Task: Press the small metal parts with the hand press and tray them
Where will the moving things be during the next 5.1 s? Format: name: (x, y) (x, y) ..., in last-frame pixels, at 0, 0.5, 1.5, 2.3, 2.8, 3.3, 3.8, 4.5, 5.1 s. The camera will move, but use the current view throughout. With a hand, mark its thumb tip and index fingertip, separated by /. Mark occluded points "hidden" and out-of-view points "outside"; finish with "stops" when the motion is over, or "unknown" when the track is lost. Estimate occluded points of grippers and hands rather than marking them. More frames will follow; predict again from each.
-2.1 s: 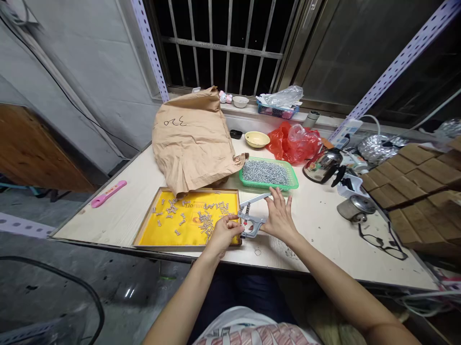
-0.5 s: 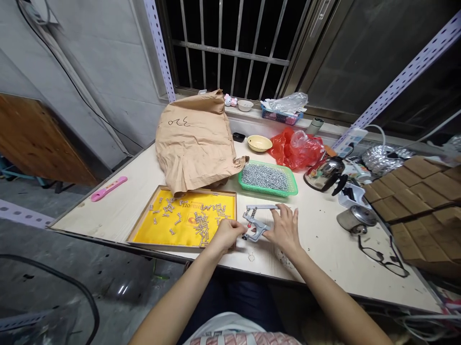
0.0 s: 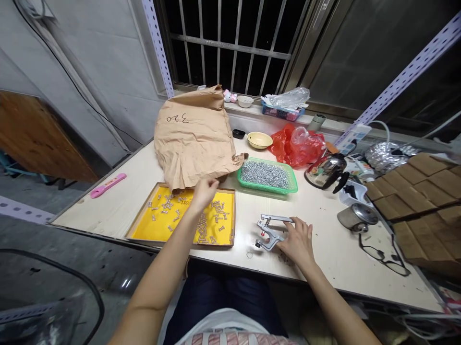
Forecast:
silver metal hand press: (271, 232) (256, 231) (251, 224) (253, 220) (270, 228) (258, 229) (257, 224) (252, 222) (250, 221)
small metal part: hidden hidden hidden hidden hidden hidden (223, 208) (242, 228) (239, 224)
left hand: (220, 183)/(222, 186) (219, 215)/(219, 216) (244, 235)/(242, 237) (249, 228)/(245, 232) (246, 172)/(246, 177) (215, 208)/(214, 209) (227, 211)/(224, 214) (245, 230)/(242, 231) (238, 219)/(239, 222)
right hand: (270, 237)/(283, 224) (258, 235)/(269, 219) (254, 223)/(266, 206) (261, 219)/(270, 208) (274, 230)/(284, 220) (262, 233)/(272, 220) (259, 227)/(270, 210) (254, 222)/(269, 204) (257, 222)/(265, 216)

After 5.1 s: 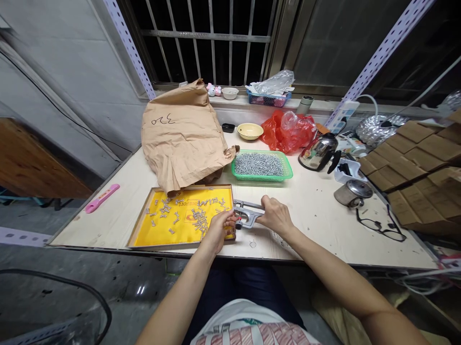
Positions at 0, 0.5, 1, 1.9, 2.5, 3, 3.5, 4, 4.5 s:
silver metal hand press: (248, 213) (253, 209) (269, 216) (255, 212) (255, 214) (251, 214) (249, 213) (277, 205) (277, 211)
small metal part: hidden hidden hidden (246, 217) (246, 222) (244, 222) (241, 219) (269, 206) hidden
left hand: (235, 212)/(237, 216) (247, 217)/(245, 220) (234, 171)/(233, 174) (250, 216)/(249, 221) (250, 223)/(249, 226) (248, 223)/(246, 226) (248, 220)/(243, 229) (268, 206)/(263, 208) (229, 184)/(228, 186)
right hand: (255, 212)/(262, 206) (259, 209)/(268, 197) (272, 219)/(283, 206) (258, 213)/(269, 196) (257, 215)/(270, 197) (257, 213)/(266, 201) (257, 211)/(264, 208) (279, 207)/(292, 199) (276, 215)/(290, 206)

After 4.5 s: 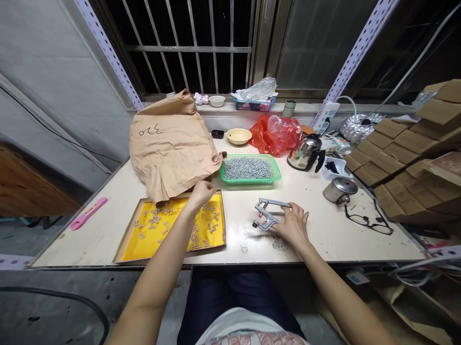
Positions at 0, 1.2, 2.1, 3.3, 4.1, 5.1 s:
silver metal hand press: (267, 215) (249, 219) (245, 219) (257, 221) (252, 220) (250, 218)
left hand: (218, 190)/(217, 192) (244, 227)/(242, 230) (245, 228)/(241, 235) (217, 213)/(217, 214) (244, 233)/(240, 233) (247, 227)/(245, 231)
right hand: (266, 219)/(280, 209) (252, 219)/(264, 199) (255, 216)/(259, 211) (258, 224)/(269, 209) (254, 220)/(266, 201) (257, 218)/(264, 209)

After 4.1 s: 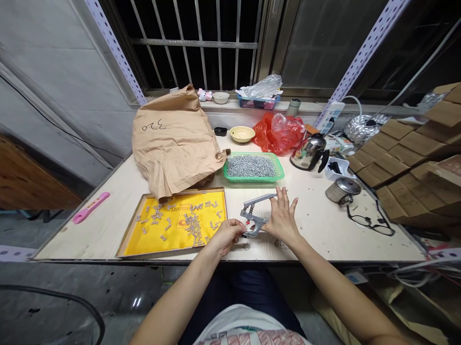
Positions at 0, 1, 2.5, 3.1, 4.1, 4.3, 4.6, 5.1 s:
left hand: (247, 229)/(243, 230) (250, 224)/(248, 228) (224, 206)/(223, 209) (246, 225)/(244, 229) (244, 227)/(243, 231) (244, 227)/(243, 231) (243, 221)/(241, 224) (248, 225)/(245, 232)
right hand: (256, 218)/(269, 198) (260, 216)/(267, 206) (261, 221)/(272, 207) (256, 218)/(266, 199) (256, 219)/(266, 200) (256, 218)/(265, 200) (257, 218)/(265, 211) (252, 214)/(261, 203)

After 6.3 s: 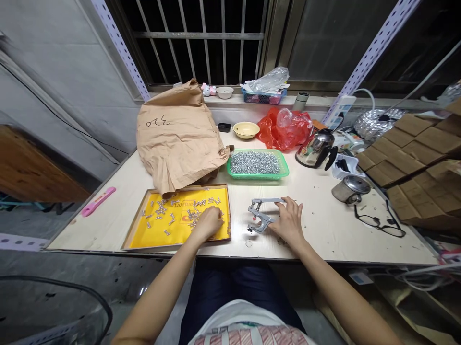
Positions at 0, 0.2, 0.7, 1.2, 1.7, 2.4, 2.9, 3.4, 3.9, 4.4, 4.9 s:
silver metal hand press: (261, 216) (257, 216) (253, 213) (251, 215) (249, 214) (268, 215) (260, 215) (257, 215) (257, 217) (258, 218) (255, 214)
left hand: (218, 220)/(219, 221) (222, 215)/(221, 218) (246, 218)/(246, 221) (246, 224)/(244, 227) (244, 220)/(242, 229) (243, 169)/(242, 170) (223, 230)/(223, 232) (249, 222)/(247, 223) (251, 226)/(249, 227) (250, 226)/(250, 227) (243, 215)/(243, 219)
right hand: (260, 219)/(273, 204) (258, 219)/(271, 203) (254, 214)/(267, 196) (255, 213)/(265, 198) (258, 213)/(264, 211) (271, 217)/(285, 205) (262, 218)/(276, 205) (260, 215)/(274, 196) (259, 218)/(273, 197) (258, 218)/(275, 199) (263, 217)/(269, 211)

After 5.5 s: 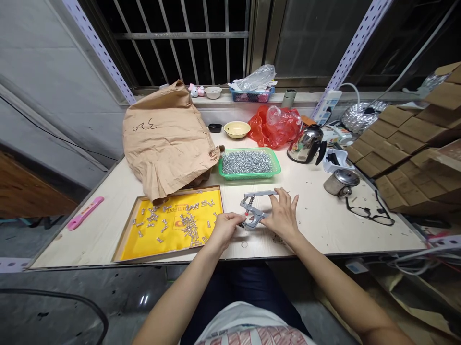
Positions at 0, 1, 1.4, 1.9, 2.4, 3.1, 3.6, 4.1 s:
silver metal hand press: (254, 211) (257, 215) (258, 216) (255, 216) (252, 214) (249, 214) (249, 213) (265, 213)
small metal part: hidden hidden hidden (220, 212) (243, 220) (240, 218) (243, 222) hidden
left hand: (246, 216)/(246, 219) (219, 226)/(220, 228) (214, 222)/(217, 223) (224, 214)/(223, 217) (244, 221)/(243, 222) (236, 216)/(237, 219) (246, 222)/(245, 226) (233, 168)/(231, 172)
right hand: (257, 211)/(268, 196) (258, 218)/(270, 203) (259, 219)/(271, 204) (256, 220)/(269, 202) (253, 216)/(266, 196) (255, 214)/(264, 209) (254, 212)/(263, 197) (269, 215)/(280, 202)

